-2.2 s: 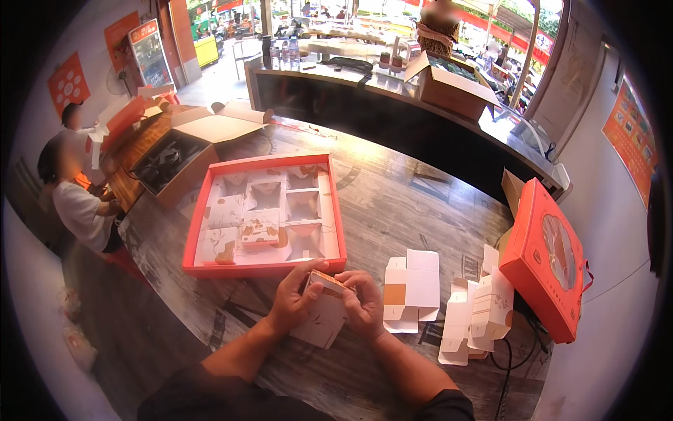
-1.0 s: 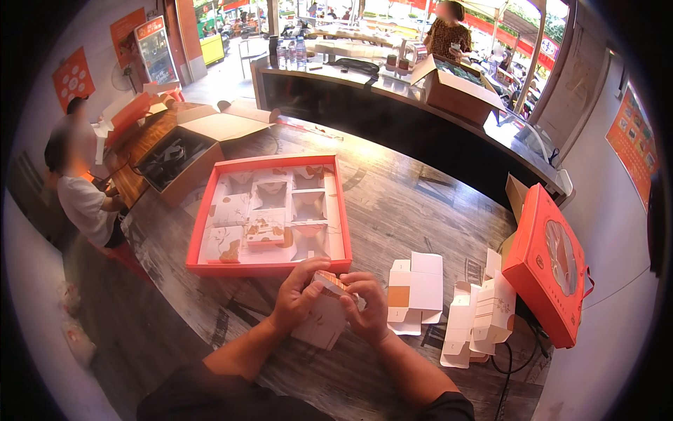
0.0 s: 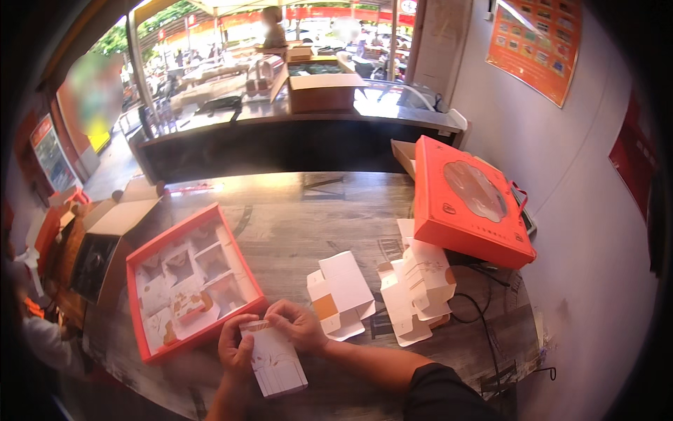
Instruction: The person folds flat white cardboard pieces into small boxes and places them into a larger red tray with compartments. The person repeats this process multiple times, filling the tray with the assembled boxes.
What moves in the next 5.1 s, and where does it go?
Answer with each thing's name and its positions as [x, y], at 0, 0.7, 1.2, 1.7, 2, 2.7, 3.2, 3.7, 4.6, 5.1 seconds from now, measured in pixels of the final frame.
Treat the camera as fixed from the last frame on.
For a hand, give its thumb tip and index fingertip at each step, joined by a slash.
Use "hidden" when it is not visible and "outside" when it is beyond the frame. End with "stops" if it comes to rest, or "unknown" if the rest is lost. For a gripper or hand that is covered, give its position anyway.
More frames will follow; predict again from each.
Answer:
small white box with gold floral print: [271, 356] [281, 353] [272, 333] [279, 331] [276, 328] [274, 338] [272, 335] [271, 335] [273, 328] [262, 330]
left hand: [250, 336]/[248, 318] [249, 334]/[252, 319] [257, 343]/[249, 318] [256, 333]/[259, 320] [256, 337]/[256, 313] [266, 334]/[261, 324] [261, 329]/[252, 313] [257, 332]/[253, 324] [266, 333]/[259, 316] [268, 359]/[245, 318]
right hand: [271, 317]/[270, 320] [279, 319]/[270, 318] [293, 313]/[268, 303] [284, 325]/[273, 317] [287, 313]/[278, 312] [293, 317]/[281, 312] [284, 319]/[284, 315] [280, 326]/[281, 322] [282, 325]/[277, 308] [276, 352]/[280, 296]

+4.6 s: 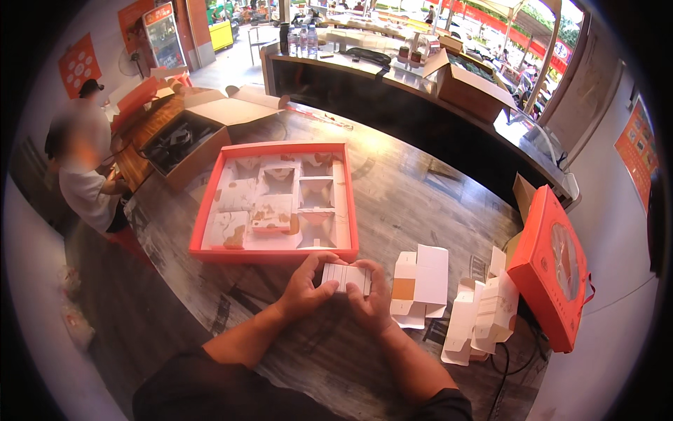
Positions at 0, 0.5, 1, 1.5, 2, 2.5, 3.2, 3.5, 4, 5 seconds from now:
small white box with gold floral print: [345, 282] [340, 280] [337, 275] [347, 274] [288, 172] [280, 176] [277, 181] [281, 180] [281, 191] [274, 181]
left hand: [336, 283]/[338, 264] [328, 310]/[331, 261] [327, 299]/[327, 244] [320, 296]/[328, 271] [276, 193]/[271, 175] [282, 194]/[270, 172] [285, 194]/[284, 160] [287, 194]/[283, 166] [284, 186]/[278, 183] [429, 390]/[415, 392]
right hand: [354, 284]/[359, 265] [340, 307]/[378, 257] [354, 309]/[378, 245] [350, 315]/[375, 245] [327, 314]/[353, 252] [322, 308]/[335, 260] [322, 303]/[334, 262] [324, 303]/[334, 262] [325, 302]/[333, 263] [333, 288]/[334, 263]

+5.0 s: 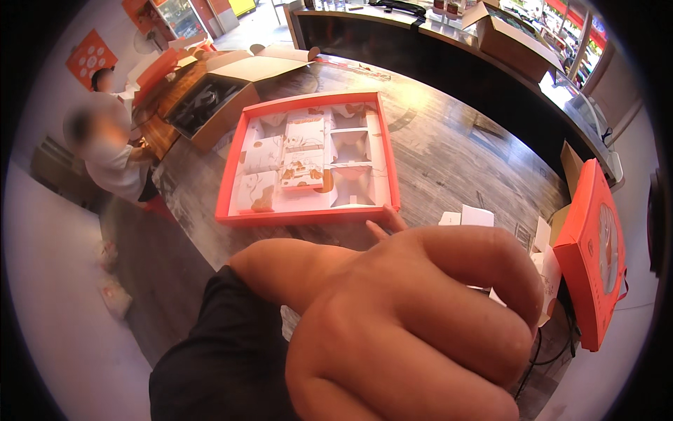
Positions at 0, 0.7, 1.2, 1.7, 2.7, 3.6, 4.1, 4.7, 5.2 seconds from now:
small white box with gold patch: [468, 218] [468, 218] [468, 218] [468, 218] [480, 261] [359, 234] [384, 237] [388, 247] [373, 261]
left hand: [460, 405]/[444, 405] outside/[455, 419] [491, 420]/[498, 415] [477, 258]/[501, 240] [442, 254]/[487, 235] [382, 256]/[349, 182] [365, 241]/[363, 205] [366, 240]/[378, 216] [370, 237]/[369, 234]
right hand: [369, 250]/[371, 223] [368, 255]/[371, 223] [369, 252]/[372, 222] [349, 259]/[360, 226] [360, 257]/[370, 224] [360, 267]/[402, 226] [393, 250]/[442, 209] [398, 250]/[407, 219] [399, 245]/[395, 241]

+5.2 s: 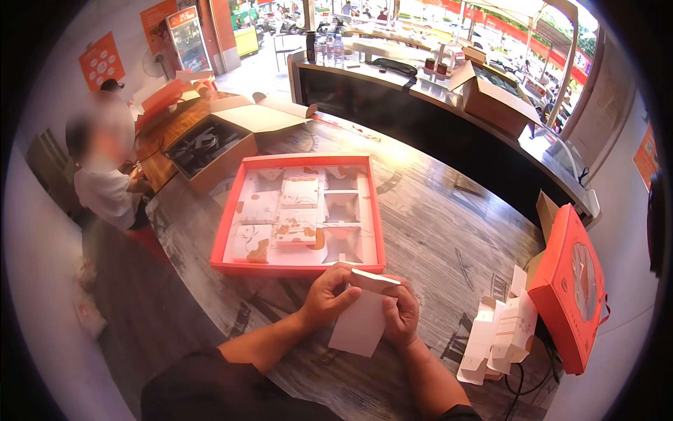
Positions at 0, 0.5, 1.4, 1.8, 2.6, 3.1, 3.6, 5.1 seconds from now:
small white box with gold patch: [365, 312] [363, 311] [356, 317] [355, 318] [341, 324] [360, 316] [361, 286] [362, 300]
left hand: [358, 291]/[356, 289] [355, 291]/[358, 268] [360, 295]/[364, 278] [357, 290]/[364, 282] [366, 290]/[378, 276] [368, 322]/[380, 286] [364, 301]/[367, 271] [361, 311]/[351, 291]
right hand: [384, 299]/[380, 296] [384, 300]/[397, 283] [385, 302]/[386, 295] [377, 303]/[381, 301] [406, 284]/[400, 287] [415, 281]/[401, 283] [395, 298]/[401, 274] [375, 311]/[380, 293]

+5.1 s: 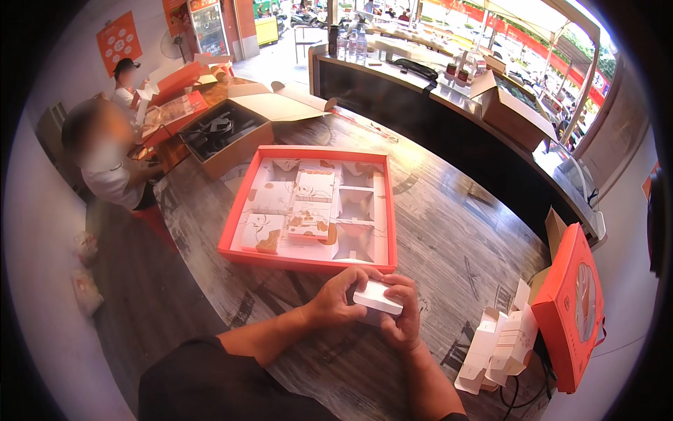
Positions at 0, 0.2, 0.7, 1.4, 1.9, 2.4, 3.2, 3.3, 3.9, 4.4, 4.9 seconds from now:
small white box with gold patch: [377, 301] [378, 301] [378, 302] [377, 304] [376, 302] [375, 301] [361, 298] [359, 296] [368, 298] [373, 297] [367, 301]
left hand: [367, 311]/[359, 290] [371, 312]/[360, 290] [370, 313]/[365, 293] [368, 310]/[366, 294] [363, 314]/[364, 299] [361, 313]/[363, 298] [360, 311]/[354, 289] [362, 311]/[357, 288] [371, 317]/[369, 288] [366, 303]/[372, 279] [358, 313]/[362, 289]
right hand: [382, 312]/[388, 294] [380, 310]/[387, 296] [384, 307]/[393, 300] [393, 307]/[393, 302] [389, 311]/[390, 303] [395, 308]/[387, 294] [375, 306]/[375, 292] [376, 307]/[377, 292] [376, 312]/[378, 298] [389, 304]/[387, 283] [372, 323]/[377, 282]

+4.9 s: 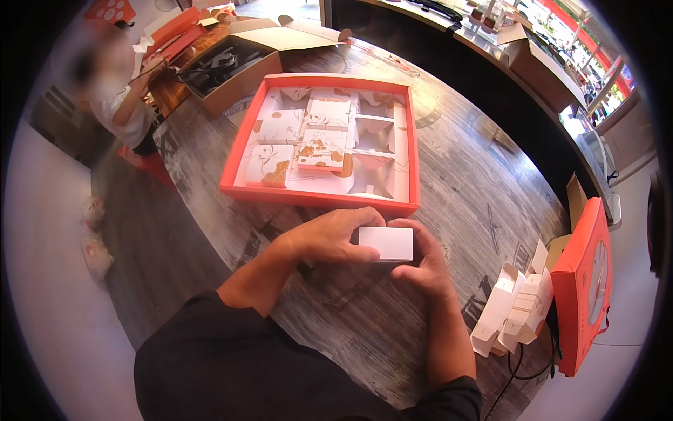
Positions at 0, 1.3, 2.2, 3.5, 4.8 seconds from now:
small white box with gold patch: [386, 244] [392, 238] [397, 235] [361, 255] [279, 143]
red tray with compartments: [325, 141] [325, 141] [325, 141] [340, 183] [343, 189]
left hand: [375, 256]/[380, 230] [369, 196]/[410, 222] [376, 271]/[377, 224] [337, 296]/[346, 218] [267, 160]/[276, 128]
right hand: [390, 269]/[397, 223] [408, 266]/[418, 203] [405, 279]/[421, 202] [426, 236]/[443, 223] [398, 244]/[403, 240]

